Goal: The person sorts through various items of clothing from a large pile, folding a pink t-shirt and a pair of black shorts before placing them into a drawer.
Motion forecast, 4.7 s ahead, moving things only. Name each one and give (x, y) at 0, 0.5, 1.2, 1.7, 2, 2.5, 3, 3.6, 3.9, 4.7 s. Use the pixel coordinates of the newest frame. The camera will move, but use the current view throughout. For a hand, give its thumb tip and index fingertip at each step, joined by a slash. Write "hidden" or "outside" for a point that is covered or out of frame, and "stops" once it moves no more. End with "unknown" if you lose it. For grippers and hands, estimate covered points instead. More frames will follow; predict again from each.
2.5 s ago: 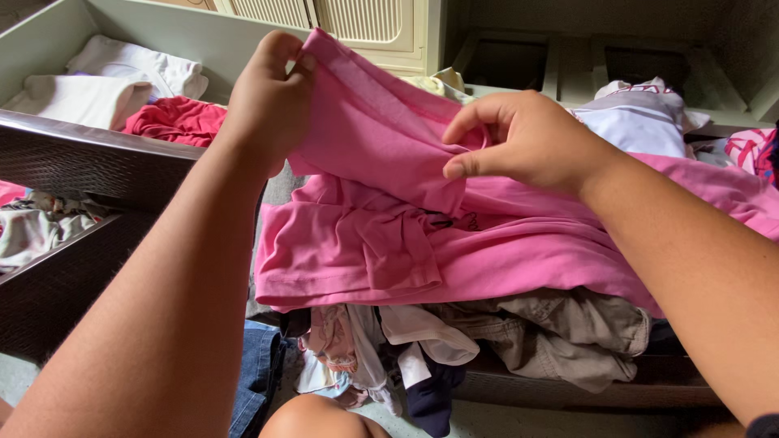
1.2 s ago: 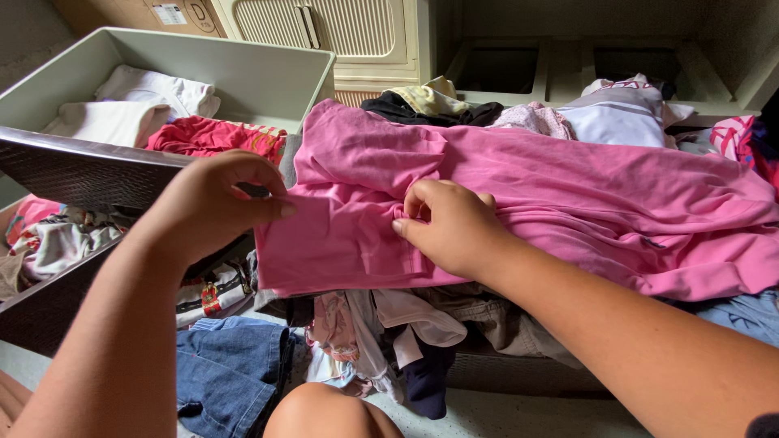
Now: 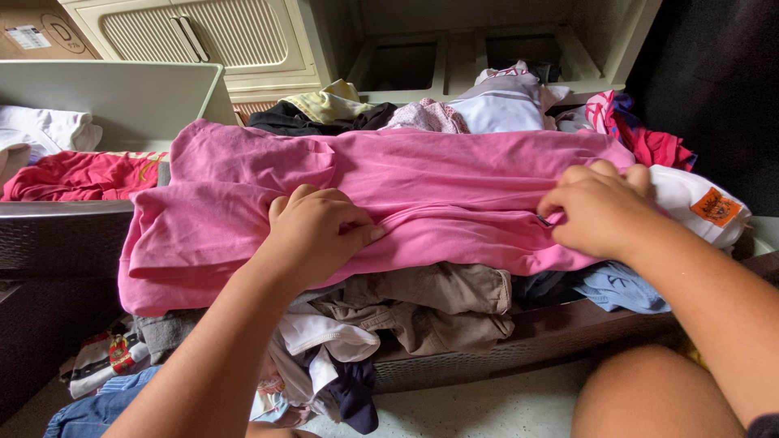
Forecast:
pink t-shirt: (396, 207) (397, 206) (405, 210) (405, 209) (407, 200) (408, 201) (403, 197) (384, 212) (392, 216) (345, 205)
left hand: (376, 236)/(369, 227) (382, 232)/(374, 226) (359, 208)/(354, 207) (389, 204)/(375, 185) (395, 214)/(379, 191) (396, 214)/(380, 193) (394, 213)/(376, 196) (538, 196)/(537, 156) (550, 204)/(536, 173) (404, 125)/(437, 116)
right hand: (562, 236)/(549, 219) (583, 208)/(576, 206) (670, 180)/(684, 183) (593, 185)/(628, 167) (636, 148)/(664, 142) (650, 164)/(693, 108) (611, 203)/(610, 214) (622, 169)/(608, 162) (630, 163)/(606, 149) (448, 140)/(436, 138)

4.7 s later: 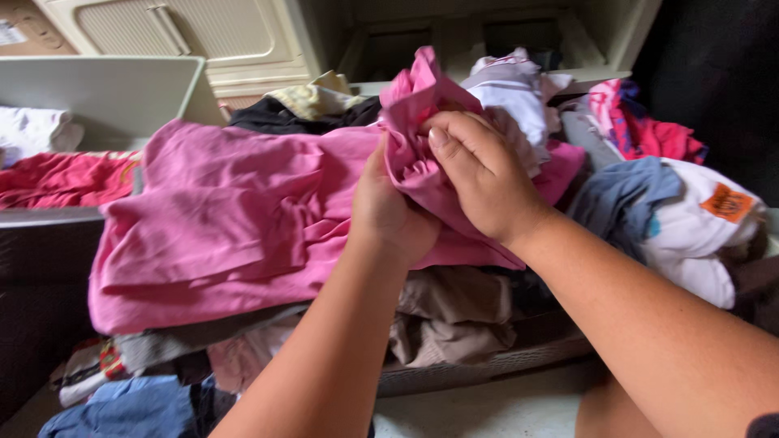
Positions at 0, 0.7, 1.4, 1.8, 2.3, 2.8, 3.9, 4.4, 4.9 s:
pink t-shirt: (329, 207) (291, 206) (306, 213) (305, 216) (313, 207) (315, 210) (190, 214) (209, 209) (198, 192)
left hand: (391, 119)/(425, 109) (335, 156)/(367, 163) (404, 169)/(343, 150) (414, 218)/(379, 207) (366, 226)/(382, 238) (407, 208)/(411, 171) (271, 205)/(243, 153) (130, 248)/(129, 234) (300, 295)/(231, 186)
right hand: (437, 135)/(425, 133) (371, 205)/(376, 159) (419, 121)/(434, 136) (370, 127)/(386, 127) (378, 96)/(369, 104) (488, 162)/(499, 177) (260, 58)/(247, 54) (293, 127)/(299, 103) (295, 169)/(286, 171)

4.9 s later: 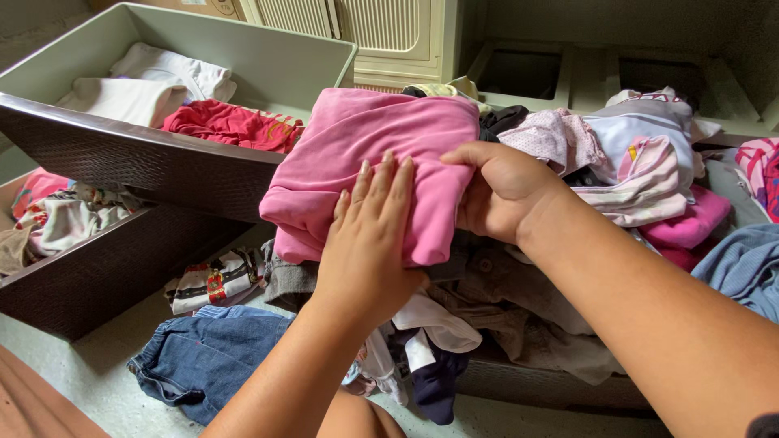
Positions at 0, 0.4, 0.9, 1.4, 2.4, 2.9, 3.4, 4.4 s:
pink t-shirt: (377, 158) (400, 141) (439, 79) (434, 270) (280, 130) (288, 172) (278, 153) (278, 153)
black shorts: (499, 119) (499, 119) (499, 119) (499, 119) (499, 119) (499, 119) (499, 119) (505, 145)
left hand: (426, 272)/(405, 160) (397, 203)/(392, 101) outside (343, 192)/(391, 205) (236, 125)/(241, 109) (249, 173)/(240, 164) (268, 93)/(257, 96) (498, 183)/(466, 166)
right hand: (448, 158)/(437, 159) (462, 80)/(475, 80) (523, 63)/(505, 41) (535, 227)/(491, 224) (294, 117)/(287, 112) (292, 162)/(295, 159) (308, 123)/(314, 117) (541, 223)/(546, 194)

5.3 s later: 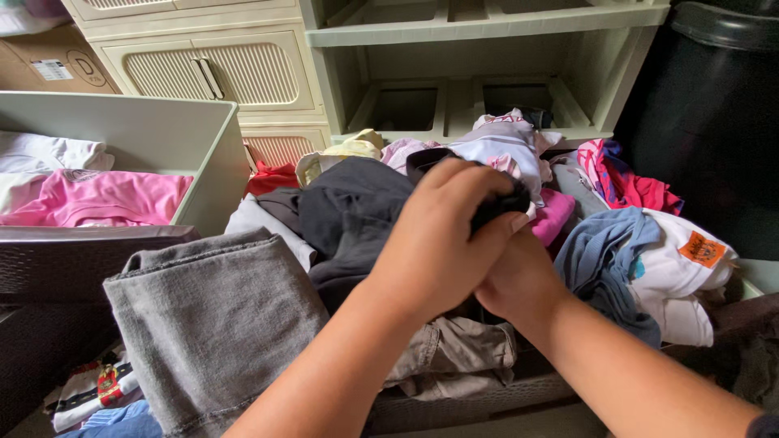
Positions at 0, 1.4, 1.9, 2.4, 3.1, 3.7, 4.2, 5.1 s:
black shorts: (420, 195) (420, 238) (521, 201) (457, 243) (458, 251) (448, 254) (460, 259) (453, 257)
left hand: (510, 219)/(500, 198) (467, 341)/(475, 286) (397, 213)/(378, 184) (405, 168)/(416, 168) (361, 176)/(402, 171) (384, 186)/(395, 190) (422, 234)/(415, 209) (393, 205)/(390, 202)
right hand: (464, 235)/(460, 215) (402, 254)/(389, 225) (573, 104)/(559, 100) (457, 215)/(465, 166) (443, 227)/(421, 202) (438, 221)/(426, 193) (466, 179)/(443, 169) (447, 208)/(431, 180)

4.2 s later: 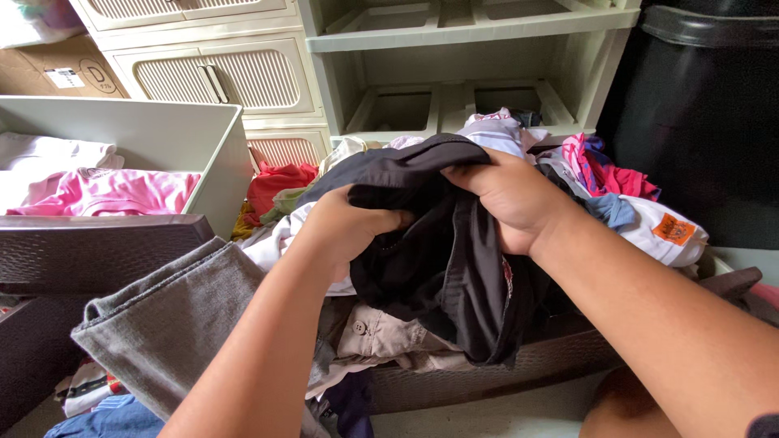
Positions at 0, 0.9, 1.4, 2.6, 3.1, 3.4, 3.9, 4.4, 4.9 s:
black shorts: (444, 243) (435, 242) (432, 242) (431, 242) (430, 248) (430, 249) (434, 244) (433, 239) (445, 264)
left hand: (408, 216)/(402, 196) (381, 190)/(379, 190) (387, 199)/(376, 179) (381, 207)/(367, 189) (391, 168)/(408, 164) (381, 167)/(381, 164) (357, 151)/(351, 123) (283, 138)/(295, 142) (358, 139)/(361, 142)
right hand: (444, 165)/(425, 158) (428, 191)/(414, 167) (447, 168)/(421, 163) (438, 174)/(419, 164) (436, 198)/(425, 198) (449, 189)/(419, 185) (456, 177)/(420, 175) (455, 181)/(438, 169) (412, 163)/(414, 166)

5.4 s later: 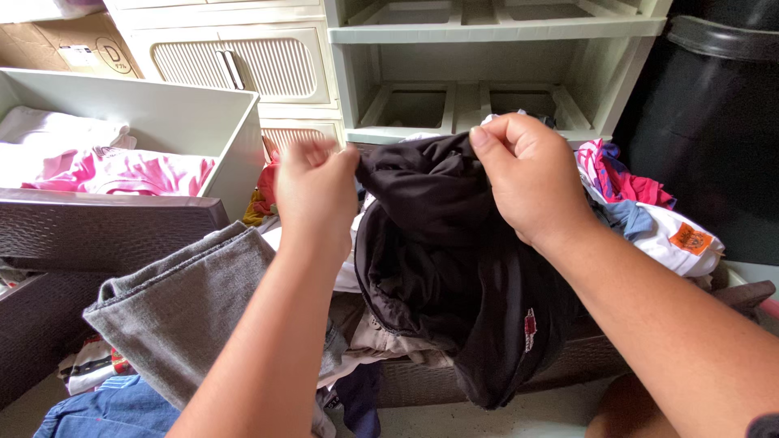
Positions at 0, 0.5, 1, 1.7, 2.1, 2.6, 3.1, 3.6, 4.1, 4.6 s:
black shorts: (463, 262) (468, 261) (459, 251) (456, 257) (458, 255) (457, 254) (461, 228) (423, 236) (456, 242) (438, 230)
left hand: (349, 153)/(335, 146) (419, 206)/(413, 182) (336, 99)/(345, 102) (320, 112)/(340, 116) (378, 96)/(382, 98) (402, 141)/(393, 151) (416, 156)/(361, 101) (237, 47)/(257, 53) (438, 176)/(407, 110) (328, 102)/(329, 125)
right hand: (474, 134)/(470, 147) (480, 108)/(476, 121) (478, 153)/(484, 154) (455, 149)/(453, 149) (485, 108)/(486, 112) (482, 110)/(469, 109) (488, 52)/(448, 70) (432, 238)/(442, 179) (465, 148)/(436, 128) (480, 128)/(470, 105)

